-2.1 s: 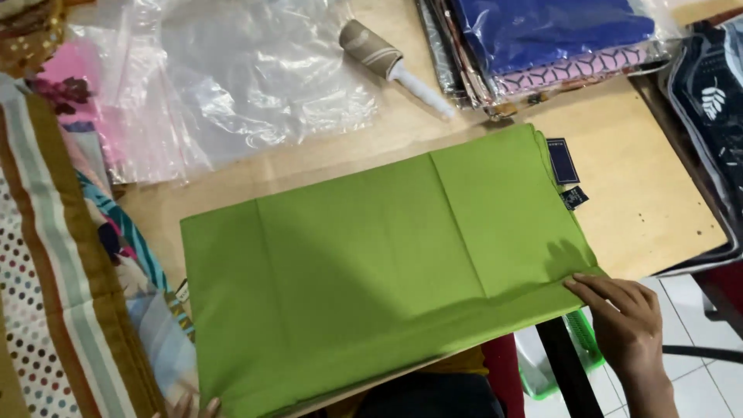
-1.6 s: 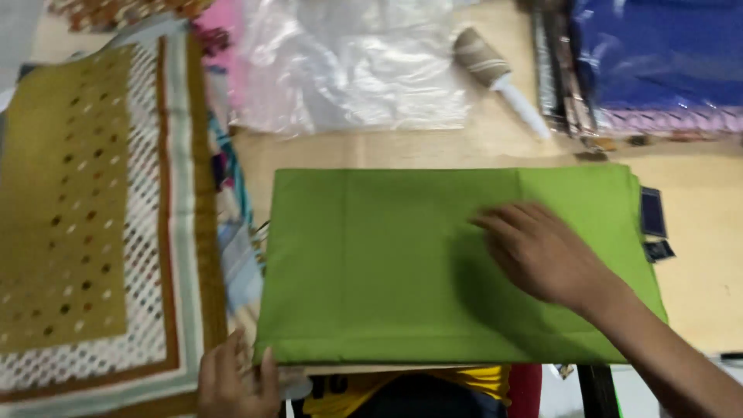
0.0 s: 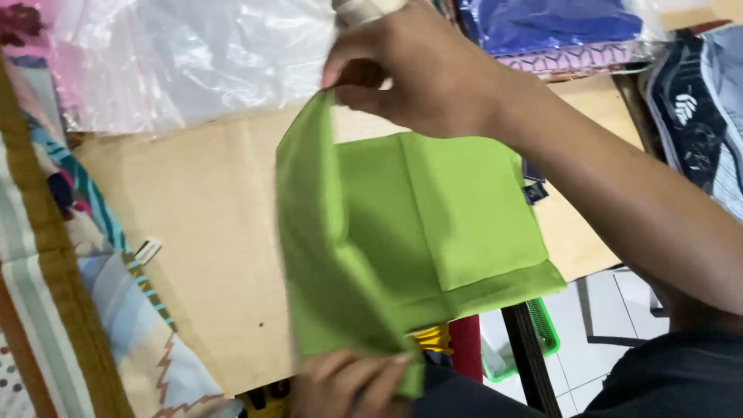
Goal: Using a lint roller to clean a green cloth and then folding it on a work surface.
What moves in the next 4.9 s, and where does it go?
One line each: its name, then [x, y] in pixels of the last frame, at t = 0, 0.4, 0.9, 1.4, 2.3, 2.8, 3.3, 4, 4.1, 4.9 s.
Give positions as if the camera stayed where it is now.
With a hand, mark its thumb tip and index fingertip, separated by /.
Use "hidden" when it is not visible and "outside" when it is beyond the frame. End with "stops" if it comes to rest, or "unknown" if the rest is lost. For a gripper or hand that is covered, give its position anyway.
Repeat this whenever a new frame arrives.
green cloth: [395, 238] [438, 229] [451, 226] [453, 226] [486, 236] [341, 265] [326, 222] stops
lint roller with white handle: [369, 12] [369, 12] [369, 12] [369, 12] [369, 12] [369, 12] [369, 12] [369, 12] [369, 12] [390, 35]
left hand: [404, 392]/[400, 362] [563, 297]/[546, 309] [561, 307]/[560, 268] [367, 156]/[330, 154] [316, 297]/[282, 227] [215, 210]/[193, 155] [231, 176]/[194, 121] [254, 348]/[256, 322] [237, 347]/[251, 328] [439, 298]/[444, 282]
right hand: [341, 97]/[328, 90] [502, 122]/[505, 95] [525, 130]/[532, 104] [489, 147]/[518, 120] unknown

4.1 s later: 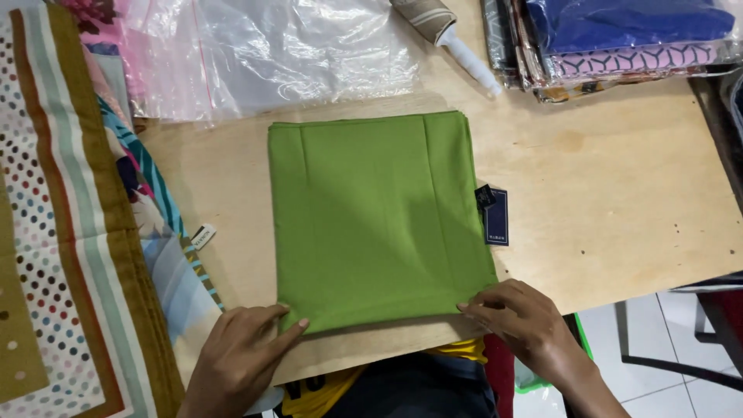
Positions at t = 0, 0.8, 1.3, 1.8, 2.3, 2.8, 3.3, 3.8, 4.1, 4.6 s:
lint roller with white handle: [442, 33] [453, 29] [335, 133] [330, 125] [352, 182] [336, 174] [336, 122] [341, 173] [369, 129] [441, 160]
left hand: [287, 339]/[302, 322] [492, 307]/[498, 291] [482, 306]/[510, 282] [481, 290]/[504, 281] [482, 306]/[489, 286] [484, 309]/[485, 291] [486, 298]/[488, 286] [486, 293]/[489, 285] [481, 308]/[486, 288] [485, 308]/[486, 290]
right hand: [477, 319]/[463, 305] [455, 41]/[474, 34] [363, 149]/[365, 131] [352, 149]/[356, 126] [379, 151]/[388, 165] [373, 139]/[383, 161] [381, 121]/[389, 146] [373, 141]/[387, 159] [403, 117]/[417, 150] [467, 122]/[472, 148]

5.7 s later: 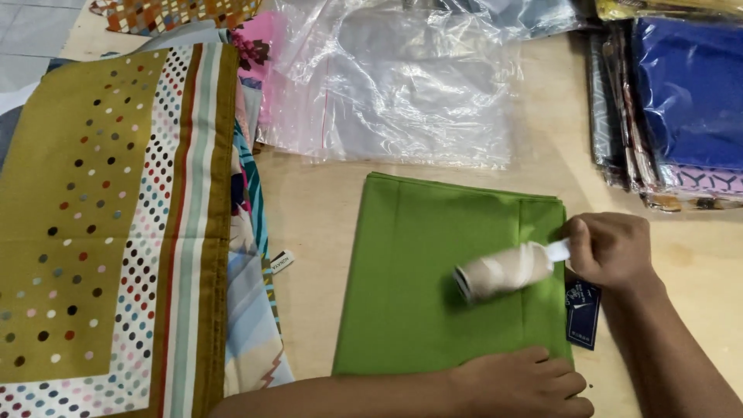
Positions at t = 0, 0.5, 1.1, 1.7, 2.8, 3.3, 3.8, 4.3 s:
lint roller with white handle: [534, 261] [558, 212] [591, 252] [586, 252] [594, 209] [593, 233] [582, 248] [579, 225]
left hand: [566, 409]/[576, 407] [564, 413]/[573, 407] [564, 416]/[576, 406] [569, 416]/[575, 410] [577, 409]/[566, 407] [574, 407]/[565, 408] [581, 411]/[567, 407] [582, 411]/[566, 407]
right hand: [580, 217]/[574, 242] [608, 207]/[592, 234] [625, 216]/[618, 229] [629, 223]/[620, 243] [654, 207]/[649, 234] [645, 216]/[639, 245] [636, 217]/[639, 247] [631, 213]/[632, 236]

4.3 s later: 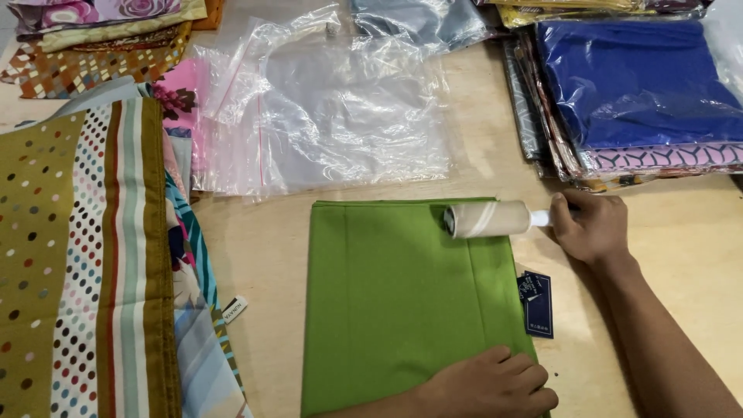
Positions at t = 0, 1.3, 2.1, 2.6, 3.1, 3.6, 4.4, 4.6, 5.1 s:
lint roller with white handle: [518, 217] [523, 208] [520, 209] [524, 200] [536, 192] [513, 198] [524, 203] [518, 224] [527, 204]
left hand: [545, 398]/[531, 397] [542, 398]/[533, 397] [541, 401]/[534, 398] [539, 399]/[535, 398] [536, 417]/[538, 402] [529, 405]/[537, 387] [529, 406]/[540, 385] [531, 405]/[537, 384] [538, 410]/[537, 397]
right hand: [560, 199]/[566, 220] [568, 192]/[567, 212] [569, 190]/[564, 209] [573, 188]/[569, 206] [581, 176]/[572, 180] [561, 188]/[554, 214] [565, 196]/[559, 229] [557, 196]/[547, 209] [573, 192]/[573, 216]

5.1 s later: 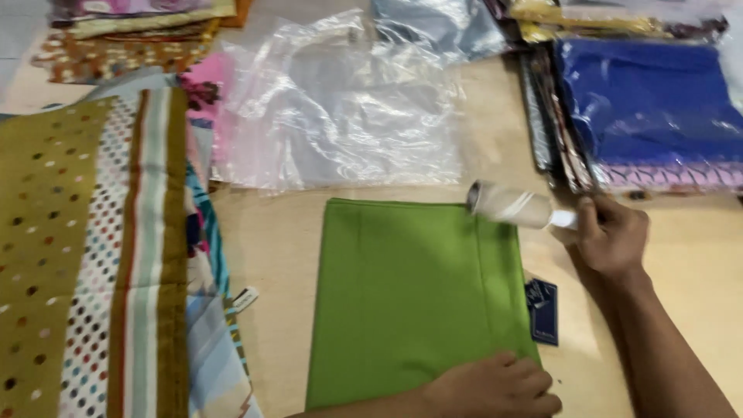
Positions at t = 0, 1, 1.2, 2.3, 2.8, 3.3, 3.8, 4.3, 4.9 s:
lint roller with white handle: [540, 211] [535, 212] [542, 249] [528, 246] [503, 205] [477, 223] [476, 209] [501, 223] [496, 191]
left hand: [543, 414]/[542, 402] outside/[541, 405] outside/[541, 405] outside/[540, 408] outside/[543, 404] [547, 409]/[538, 402] stops
right hand: [586, 201]/[585, 226] [585, 202]/[589, 228] [579, 209]/[588, 238] [573, 212]/[568, 236] [548, 205]/[552, 234] [499, 237]/[506, 224] [495, 228]/[510, 215] [514, 236]/[524, 225] [527, 212]/[545, 229]

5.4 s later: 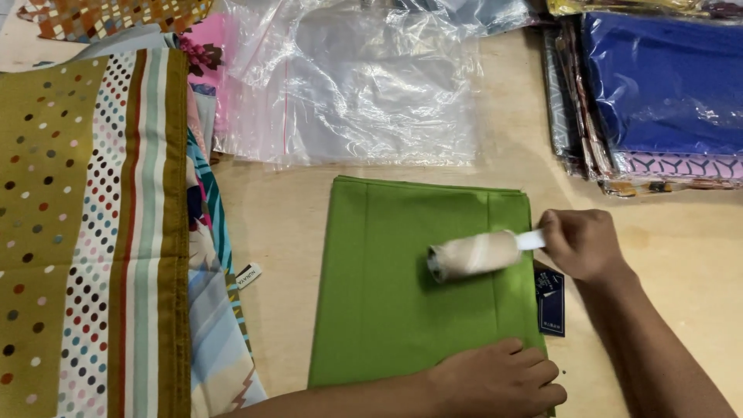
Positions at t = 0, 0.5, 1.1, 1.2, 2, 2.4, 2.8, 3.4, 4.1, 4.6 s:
lint roller with white handle: [505, 247] [524, 197] [544, 217] [547, 187] [453, 268] [401, 377] outside [522, 333] outside outside
left hand: [550, 401]/[542, 393] [547, 413]/[545, 395] outside/[546, 398] outside/[547, 399] [333, 202]/[319, 204] [345, 220]/[326, 212] [348, 220]/[329, 211] [424, 222]/[412, 226] [450, 227]/[444, 231] [390, 356]/[376, 342]
right hand: [548, 212]/[547, 240] [581, 196]/[579, 233] [597, 197]/[590, 223] [603, 189]/[604, 227] [485, 289]/[491, 281] [424, 387]/[449, 365] outside/[474, 407] [565, 329]/[566, 364] [583, 393]/outside outside

